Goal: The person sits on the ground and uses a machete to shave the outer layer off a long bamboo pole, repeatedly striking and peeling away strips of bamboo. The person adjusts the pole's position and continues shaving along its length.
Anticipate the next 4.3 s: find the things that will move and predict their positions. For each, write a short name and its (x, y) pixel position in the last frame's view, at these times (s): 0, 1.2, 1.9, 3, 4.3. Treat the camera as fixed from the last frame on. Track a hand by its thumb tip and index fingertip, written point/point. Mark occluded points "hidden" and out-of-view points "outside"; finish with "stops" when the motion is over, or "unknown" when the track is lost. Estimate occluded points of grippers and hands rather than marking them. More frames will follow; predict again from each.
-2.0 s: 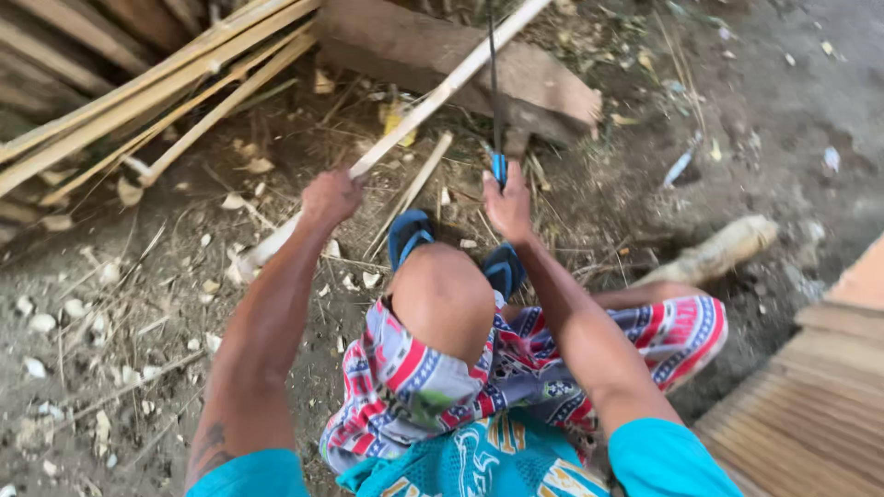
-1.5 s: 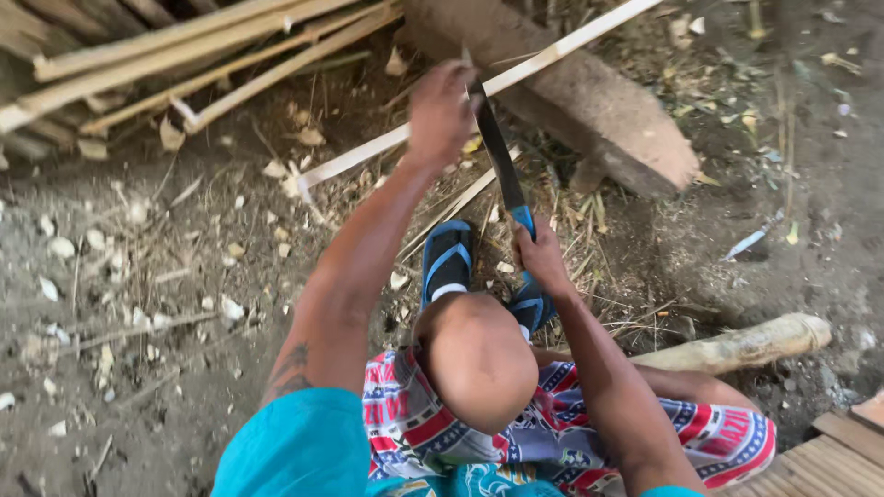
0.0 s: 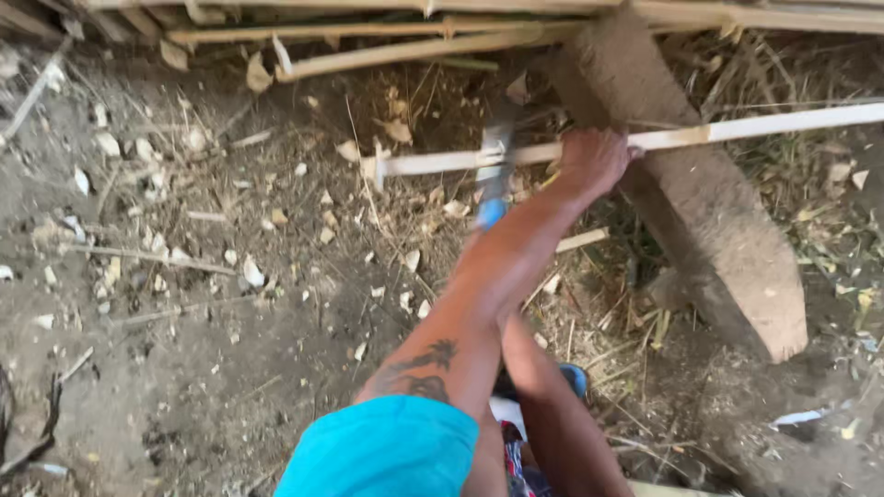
machete with blue handle: (495, 163) (393, 151) (490, 125) (439, 137) (452, 133)
long pale bamboo strip: (649, 141) (631, 141) (653, 123) (635, 120) (651, 136)
left hand: (642, 153)/(613, 138) (634, 140)/(607, 130) (629, 147)/(604, 135) (623, 130)/(613, 118) (631, 135)/(631, 114)
right hand: (452, 237)/(462, 229) (422, 226)/(428, 236) (450, 209)/(460, 211) (427, 215)/(437, 214) (447, 236)/(455, 235)

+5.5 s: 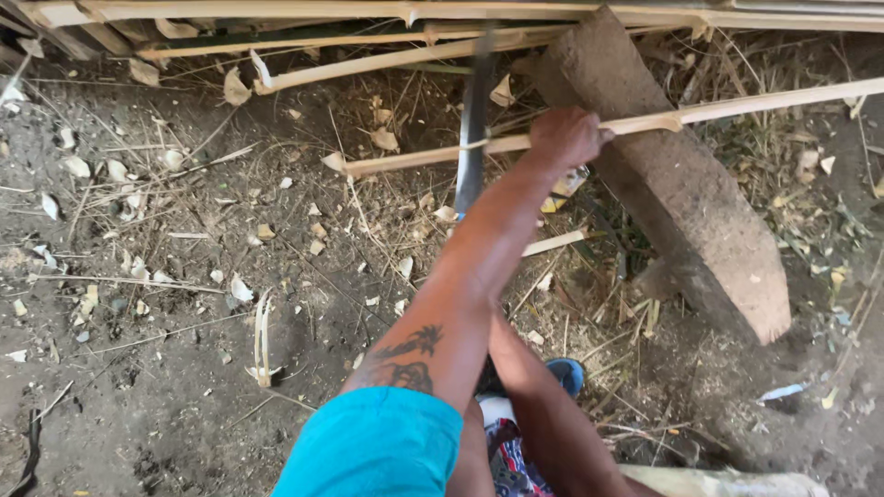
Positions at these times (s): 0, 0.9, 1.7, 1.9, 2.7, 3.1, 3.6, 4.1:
machete with blue handle: (472, 152) (549, 251) (711, 302) (745, 308) (735, 287) (627, 280) (732, 285) (675, 273)
long pale bamboo strip: (628, 126) (681, 187) (700, 276) (696, 273) (689, 279) (690, 284) (654, 273) (643, 273)
left hand: (614, 128)/(585, 132) (547, 155)/(554, 140) (595, 285)/(575, 269) (587, 283)/(578, 294) (571, 290)/(553, 299) (586, 311)/(565, 282) (563, 301)/(542, 271) (563, 300)/(546, 270)
right hand: (471, 242)/(475, 240) (551, 311)/(569, 300) (659, 378)/(676, 380) (700, 377)/(714, 386) (702, 360)/(717, 370) (653, 363)/(656, 359) (703, 349)/(709, 363) (668, 338)/(683, 346)

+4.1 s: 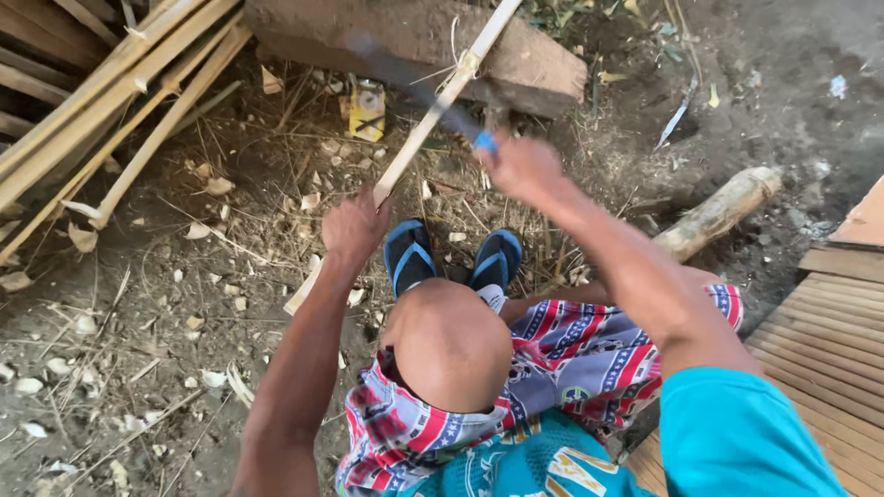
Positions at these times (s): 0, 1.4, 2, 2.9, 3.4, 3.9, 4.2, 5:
machete with blue handle: (439, 106) (371, 162) (475, 72) (409, 129) (375, 165) (360, 171) (481, 62) (465, 76)
long pale bamboo strip: (425, 127) (412, 150) (376, 182) (361, 196) (372, 198) (366, 185) (363, 199) (351, 205)
left hand: (392, 199)/(368, 190) (394, 197)/(371, 206) (332, 261)/(308, 247) (364, 224)/(338, 218) (363, 217)/(356, 226) (375, 199)/(354, 198) (351, 233)/(333, 232) (385, 228)/(392, 214)
right hand: (478, 154)/(503, 149) (454, 165)/(469, 190) (510, 115)/(535, 111) (448, 175)/(465, 165) (446, 195)/(462, 181) (446, 184)/(464, 175) (506, 119)/(529, 97) (487, 132)/(513, 119)

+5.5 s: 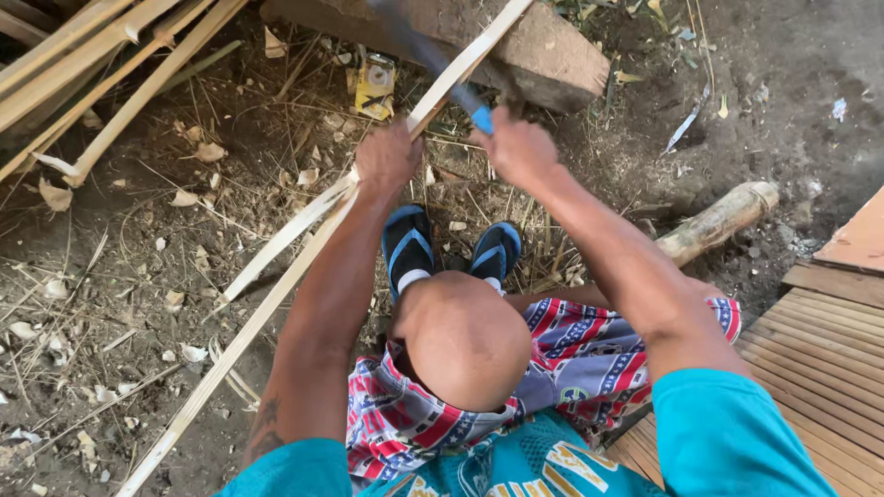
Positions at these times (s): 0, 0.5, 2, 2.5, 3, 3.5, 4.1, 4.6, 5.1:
machete with blue handle: (442, 72) (434, 101) (497, 79) (493, 77) (495, 63) (529, 55) (470, 119) (541, 42) (540, 52)
long pale bamboo strip: (394, 149) (405, 162) (397, 180) (399, 188) (383, 169) (405, 165) (388, 184) (383, 171) (396, 171)
left hand: (418, 142)/(398, 128) (430, 165)/(403, 155) (389, 227)/(369, 202) (387, 230)/(369, 209) (372, 219)/(358, 203) (416, 170)/(409, 159) (377, 207)/(363, 195) (351, 233)/(341, 223) (360, 152)/(374, 135)
right hand: (478, 136)/(503, 135) (484, 159)/(507, 152) (551, 130)/(571, 124) (539, 131)/(568, 122) (542, 106)/(568, 107) (540, 110)/(566, 117) (533, 140)/(556, 131) (570, 108)/(598, 105) (560, 122)/(587, 117)

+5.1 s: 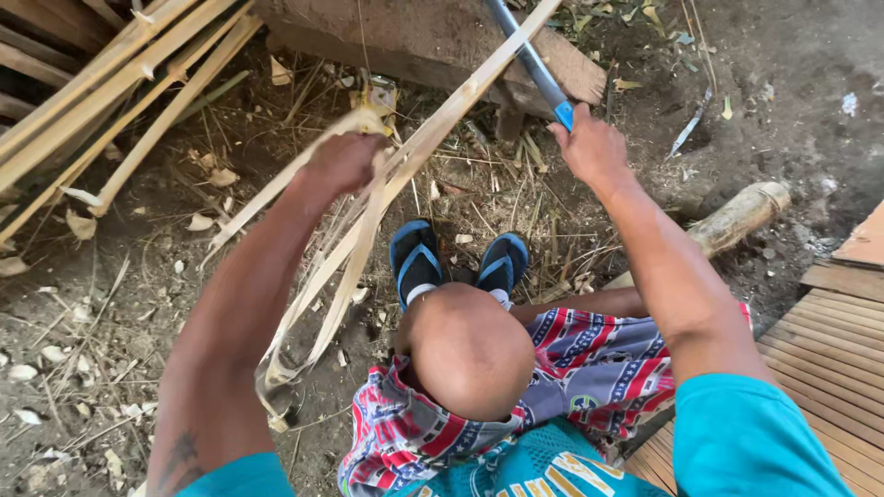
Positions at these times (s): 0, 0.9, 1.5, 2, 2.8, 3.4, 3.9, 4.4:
machete with blue handle: (530, 59) (498, 78) (515, 53) (569, 47) (566, 54) (562, 55) (463, 118) (535, 59)
long pale bamboo strip: (394, 179) (428, 136) (410, 160) (444, 173) (414, 182) (418, 181) (420, 177) (413, 186)
left hand: (358, 163)/(371, 146) (428, 103)/(437, 62) (405, 190)/(389, 196) (431, 195)/(414, 210) (390, 211)/(382, 198) (400, 193)/(397, 190) (401, 197)/(393, 200) (391, 225)/(376, 218)
right hand: (553, 126)/(579, 121) (524, 147)/(542, 145) (546, 105)/(575, 99) (590, 115)/(614, 117) (576, 113)/(599, 111) (571, 107)/(597, 106) (514, 174)/(533, 170) (567, 116)/(591, 119)

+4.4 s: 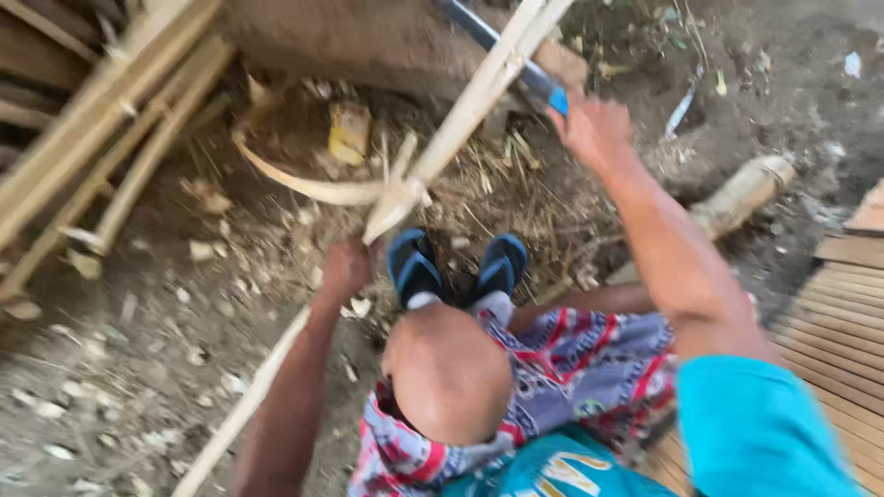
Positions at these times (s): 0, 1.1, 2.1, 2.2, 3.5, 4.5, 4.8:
machete with blue handle: (508, 58) (516, 63) (535, 58) (518, 73) (524, 64) (529, 68) (532, 79)
long pale bamboo strip: (403, 197) (435, 163) (440, 160) (444, 161) (425, 177) (423, 175) (432, 164)
left hand: (386, 238)/(372, 232) (443, 166)/(438, 175) (439, 174)/(436, 165) (447, 168)/(445, 169) (405, 211)/(403, 211) (396, 210)/(401, 208) (434, 168)/(430, 183)
right hand: (548, 111)/(574, 111) (534, 121)/(557, 128) (552, 117)/(573, 113) (537, 138)/(560, 139) (563, 120)/(573, 117) (575, 121)/(597, 112) (557, 135)/(583, 135)

